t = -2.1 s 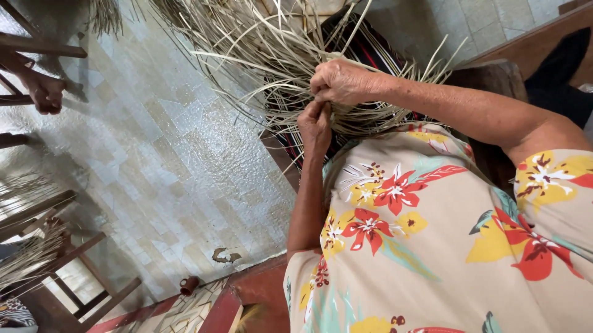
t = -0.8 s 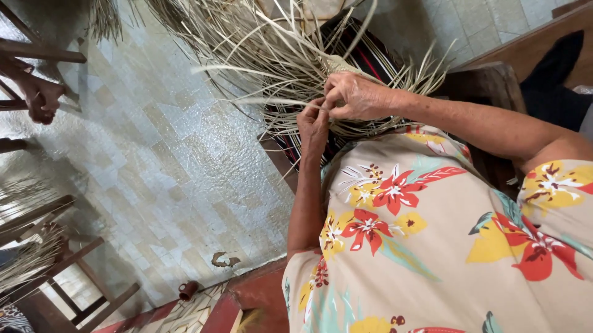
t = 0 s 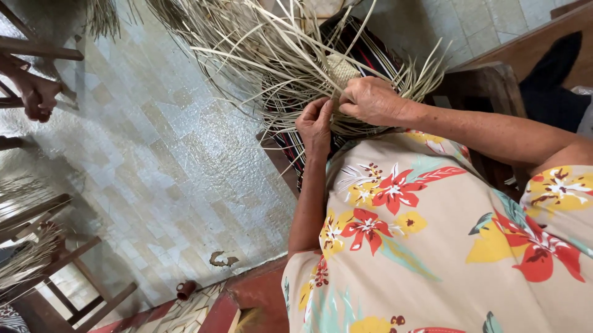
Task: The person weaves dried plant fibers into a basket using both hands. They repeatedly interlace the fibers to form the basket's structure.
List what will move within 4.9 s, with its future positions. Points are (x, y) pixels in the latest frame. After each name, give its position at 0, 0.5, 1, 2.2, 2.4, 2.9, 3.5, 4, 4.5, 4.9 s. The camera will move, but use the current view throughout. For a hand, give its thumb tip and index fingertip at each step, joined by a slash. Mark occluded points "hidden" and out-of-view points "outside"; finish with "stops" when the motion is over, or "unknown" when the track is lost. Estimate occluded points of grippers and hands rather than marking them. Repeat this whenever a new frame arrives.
left hand: (330, 100)/(330, 97) (328, 103)/(329, 104) (325, 99)/(329, 105) (329, 103)/(328, 111) (329, 104)/(330, 106) (330, 98)/(334, 105) (332, 99)/(334, 103) (332, 100)/(330, 109) stops
right hand: (341, 105)/(346, 108) (340, 104)/(325, 109) (331, 107)/(334, 100) (323, 99)/(313, 99) (328, 100)/(329, 102) (335, 120)/(346, 116) (349, 101)/(344, 105) (334, 95)/(335, 97) (354, 120)/(357, 116) (343, 136)/(341, 120)

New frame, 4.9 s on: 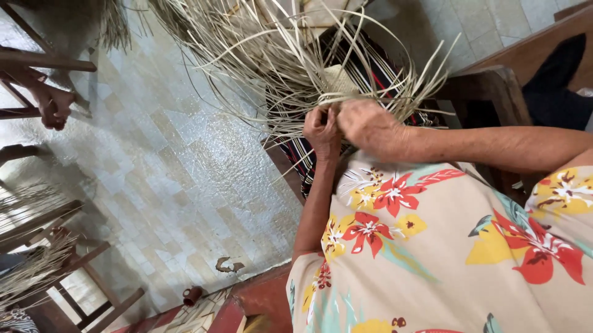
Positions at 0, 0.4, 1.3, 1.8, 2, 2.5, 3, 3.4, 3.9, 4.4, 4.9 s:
left hand: (331, 104)/(329, 112) (295, 97)/(294, 95) (328, 99)/(327, 117) (331, 97)/(330, 111) (328, 98)/(327, 112) (362, 133)/(359, 132) (324, 109)/(324, 109) (326, 110)/(327, 108) (327, 101)/(325, 99) (324, 102)/(332, 106) (329, 107)/(331, 105)
right hand: (344, 139)/(341, 123) (365, 126)/(367, 123) (332, 110)/(327, 101) (326, 102)/(326, 97) (323, 129)/(322, 124) (343, 90)/(354, 91) (336, 109)/(342, 113) (322, 110)/(327, 107) (319, 101)/(325, 100) (328, 116)/(332, 113) (343, 116)/(352, 115)

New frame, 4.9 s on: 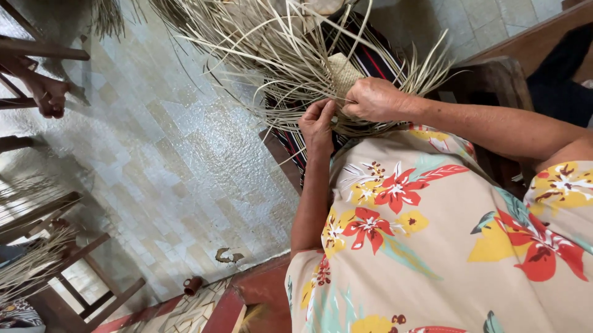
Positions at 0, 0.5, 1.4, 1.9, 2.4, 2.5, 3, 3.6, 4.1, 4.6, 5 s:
left hand: (331, 102)/(333, 100) (331, 102)/(332, 100) (329, 100)/(333, 98) (330, 98)/(334, 102) (336, 102)/(334, 109) (335, 104)/(334, 110) (332, 98)/(334, 99) (335, 97)/(334, 103) (343, 94)/(343, 110) (333, 99)/(333, 94) (338, 100)/(338, 96)
right hand: (345, 111)/(355, 111) (343, 107)/(338, 109) (341, 118)/(339, 110) (343, 107)/(350, 107) (324, 93)/(320, 95) (332, 89)/(330, 91) (335, 98)/(334, 93) (343, 101)/(361, 100) (353, 102)/(343, 106) (338, 93)/(346, 96) (341, 100)/(349, 103)

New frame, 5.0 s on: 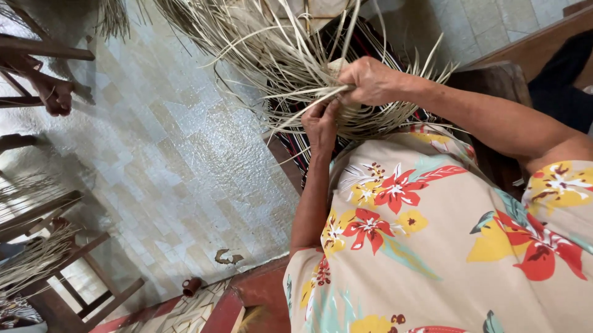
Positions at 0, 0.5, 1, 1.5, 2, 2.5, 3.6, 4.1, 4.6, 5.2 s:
partly woven straw basket with loose fibers: (342, 91) (349, 88) (346, 89) (345, 88) (357, 87) (357, 79) (333, 103) (340, 106) (337, 105) (340, 101)
left hand: (338, 100)/(338, 97) (343, 99)/(339, 105) (312, 93)/(311, 89) (296, 108)/(296, 107) (364, 123)/(356, 113) (381, 125)/(367, 88) (284, 146)/(292, 135) (294, 134)/(279, 127) (245, 152)/(244, 147) (267, 95)/(258, 101)
right hand: (342, 101)/(349, 103) (353, 161)/(345, 159) (379, 116)/(383, 117) (400, 100)/(404, 109) (404, 105)/(408, 110) (399, 106)/(404, 109) (390, 111)/(394, 110) (393, 121)/(399, 122) (389, 114)/(396, 115) (392, 115)/(398, 115)

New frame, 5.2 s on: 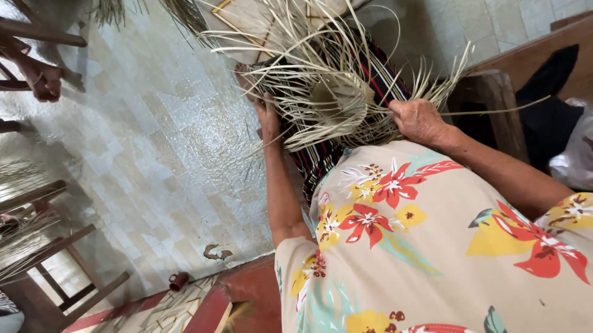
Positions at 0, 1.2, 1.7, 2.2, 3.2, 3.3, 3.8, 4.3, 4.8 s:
partly woven straw basket with loose fibers: (341, 98) (339, 95) (364, 92) (374, 90) (371, 76) (366, 75) (331, 95) (320, 93) (326, 94)
left hand: (269, 88)/(259, 93) (317, 129)/(325, 133) (313, 106)/(321, 90) (342, 130)/(336, 119) outside (257, 16)/(216, 23) (306, 119)/(301, 113) (309, 112)/(309, 114) (324, 108)/(314, 119)
right hand: (391, 114)/(397, 115) (347, 147)/(362, 121) (400, 126)/(396, 120) (406, 126)/(404, 117) (389, 116)/(384, 111) (386, 117)/(378, 112) (346, 128)/(348, 133) (330, 139)/(342, 135) (328, 148)/(347, 133)

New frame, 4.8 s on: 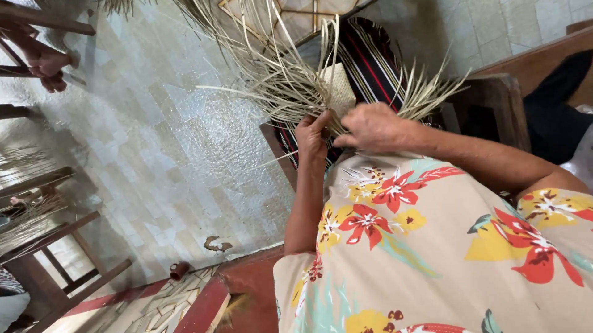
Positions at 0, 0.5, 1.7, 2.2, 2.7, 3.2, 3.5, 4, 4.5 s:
partly woven straw basket with loose fibers: (335, 93) (335, 90) (339, 81) (337, 85) (335, 88) (337, 84) (338, 79) (339, 80) (344, 79)
left hand: (333, 108)/(322, 118) (330, 105)/(326, 110) (352, 143)/(353, 146) (321, 114)/(322, 114) (328, 119)/(329, 122) (327, 112)/(330, 107) (323, 102)/(324, 99) (327, 104)/(330, 100) (330, 106)/(333, 103)
right hand: (336, 148)/(355, 134) (328, 108)/(329, 107) (344, 74)/(350, 69) (345, 85)/(348, 77) (345, 91)/(349, 81) (318, 108)/(322, 103) (320, 102)/(322, 99) (333, 109)/(333, 110) (340, 108)/(344, 100)

